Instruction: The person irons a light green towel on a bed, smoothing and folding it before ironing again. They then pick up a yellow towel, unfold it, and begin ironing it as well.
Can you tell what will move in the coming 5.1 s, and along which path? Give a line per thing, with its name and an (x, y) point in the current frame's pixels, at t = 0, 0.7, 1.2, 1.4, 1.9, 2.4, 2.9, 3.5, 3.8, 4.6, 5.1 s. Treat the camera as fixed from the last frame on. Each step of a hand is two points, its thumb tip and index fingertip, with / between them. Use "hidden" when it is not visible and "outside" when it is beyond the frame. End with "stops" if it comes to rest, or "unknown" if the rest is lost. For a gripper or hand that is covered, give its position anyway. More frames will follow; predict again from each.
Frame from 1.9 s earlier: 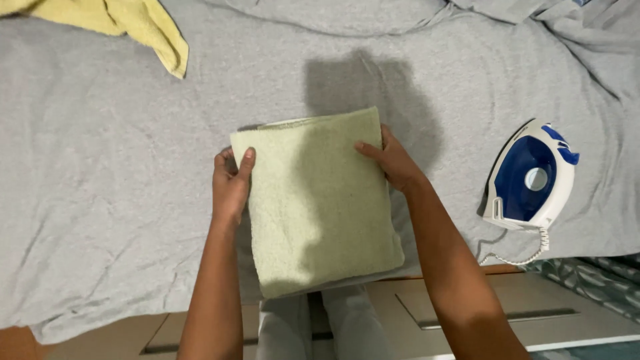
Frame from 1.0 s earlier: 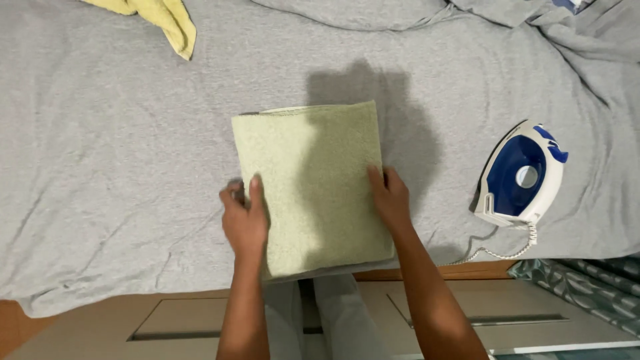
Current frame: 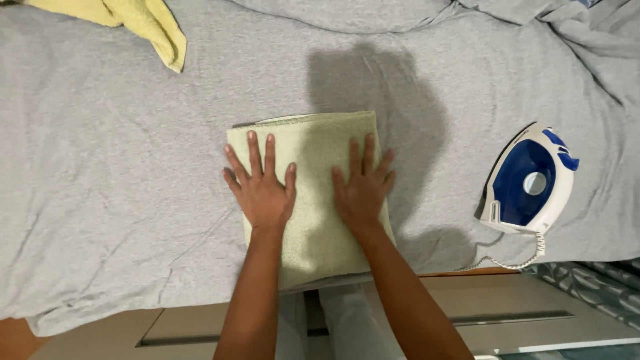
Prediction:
light green towel: (312, 198) (315, 175) (344, 142) stops
blue and white iron: (529, 181) (529, 181) (529, 181) (529, 181) (522, 185) (399, 185) (394, 212) (383, 122) (324, 193) (293, 150) (266, 197)
left hand: (291, 163)/(268, 135) (291, 225)/(267, 209) (372, 228)/(367, 234) (371, 196)/(361, 200) (399, 168)/(399, 135) (351, 166)/(362, 137) (350, 165)/(362, 136) (305, 148)/(281, 104) (285, 138)/(262, 126) (261, 164)/(260, 154) (207, 149)/(256, 154)
right hand: (330, 171)/(352, 141) (388, 158)/(391, 137) (384, 166)/(402, 134) (414, 196)/(433, 170) (531, 185)/(530, 184) (385, 193)/(395, 188) (390, 212)/(400, 212) (393, 101)/(392, 110) (318, 199)/(327, 190) (283, 145)/(287, 150) (256, 203)/(265, 199)

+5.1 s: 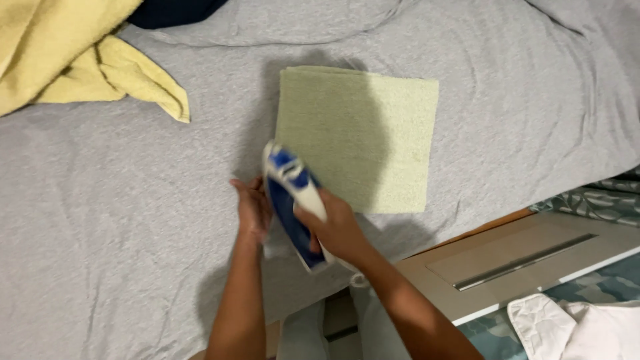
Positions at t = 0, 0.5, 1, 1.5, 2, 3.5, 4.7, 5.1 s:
light green towel: (354, 141) (354, 141) (348, 138) (335, 165) (333, 220) outside hidden hidden
blue and white iron: (298, 205) (471, 160) (479, 169) stops
yellow towel: (65, 58) (65, 58) (65, 58) (65, 58) (65, 58) (65, 58) (49, 18) (94, 15)
left hand: (230, 180)/(272, 171) (297, 150)/(274, 151) (304, 140)/(272, 139) (305, 220)/(308, 219) (338, 281)/(301, 253) outside (180, 102)/(184, 100) (291, 234)/(285, 222)
right hand: (296, 211)/(301, 206) (468, 165)/(473, 164) (404, 156)/(419, 151) (384, 197)/(369, 197) (422, 177)/(399, 184) (257, 327)/(246, 321) (290, 175)/(278, 128) (222, 149)/(230, 151)

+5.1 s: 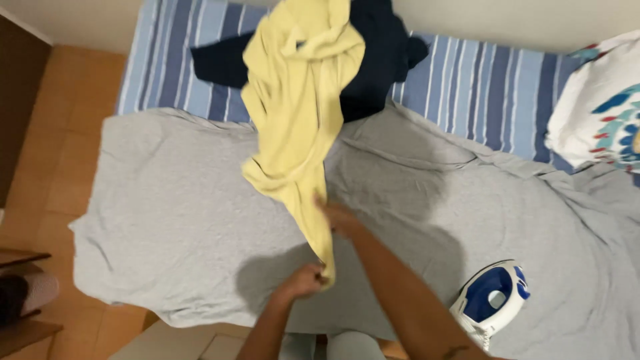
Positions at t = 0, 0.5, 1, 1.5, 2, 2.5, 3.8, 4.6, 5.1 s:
yellow towel: (298, 110) (268, 184) (265, 228) (260, 225) (266, 201) (303, 108) (290, 240) (336, 223) (324, 139)
left hand: (326, 277)/(325, 266) (233, 208)/(228, 199) (224, 256)/(242, 247) (204, 251)/(197, 249) (267, 226)/(262, 218) (102, 61)/(138, 20) (67, 133)/(100, 131) (197, 223)/(191, 185) outside
right hand: (314, 199)/(315, 201) (294, 258)/(293, 253) (332, 304)/(335, 285) (314, 232)/(318, 226) (277, 222)/(283, 215) (579, 11)/outside (516, 198)/(473, 173) (518, 220)/(505, 191) outside

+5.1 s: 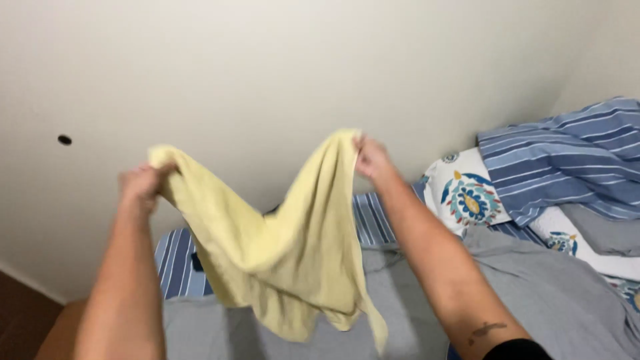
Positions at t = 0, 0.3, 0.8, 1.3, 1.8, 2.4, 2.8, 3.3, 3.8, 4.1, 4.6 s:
yellow towel: (280, 255) (269, 142) (297, 300) (299, 307) (303, 304) (310, 310) (315, 303) (318, 295) (307, 276) stops
right hand: (356, 139)/(350, 138) (478, 94)/(477, 88) (470, 303)/(467, 303) outside outside/(272, 351) (274, 319)/(278, 306) (274, 315)/(276, 311) (273, 311)/(273, 316) (264, 287)/(264, 288) (257, 290)/(259, 289) (251, 293)/(252, 289)

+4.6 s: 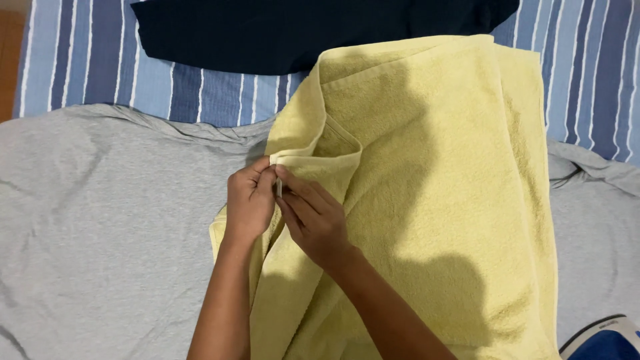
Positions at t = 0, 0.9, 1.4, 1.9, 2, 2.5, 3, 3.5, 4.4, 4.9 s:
yellow towel: (412, 200) (414, 200) (411, 200) (350, 228) (336, 226) (367, 222) (375, 221) (367, 210) (373, 221) (347, 210)
left hand: (271, 167)/(283, 169) (291, 177)/(293, 186) (283, 177)/(286, 163) (130, 174)/(127, 172) (123, 179)/(122, 175) (183, 150)/(164, 153) (350, 173)/(346, 169) (347, 176)/(340, 173) (322, 175)/(317, 173) outside
right hand: (278, 197)/(282, 190) (306, 173)/(309, 160) (296, 176)/(293, 168) (374, 153)/(375, 140) (401, 143)/(405, 130) (547, 143)/(557, 135) (509, 90)/(521, 58) (489, 78)/(496, 63) (590, 144)/(592, 140) outside

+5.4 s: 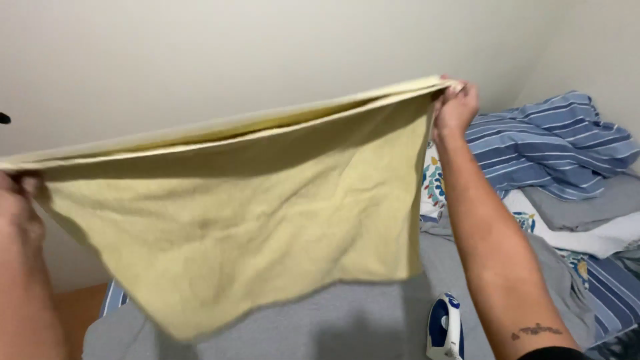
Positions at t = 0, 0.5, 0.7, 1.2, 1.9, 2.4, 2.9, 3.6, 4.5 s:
yellow towel: (255, 205) (275, 243) (283, 293) (289, 324) (274, 323) (274, 323) (287, 304) (288, 276) (295, 297)
right hand: (449, 86)/(454, 79) (480, 210)/(483, 205) (440, 305)/(441, 299) outside/(439, 359) (332, 350)/(335, 329) (345, 288)/(348, 272) (358, 220)/(362, 221) (334, 227)/(337, 229) (254, 271)/(257, 267)

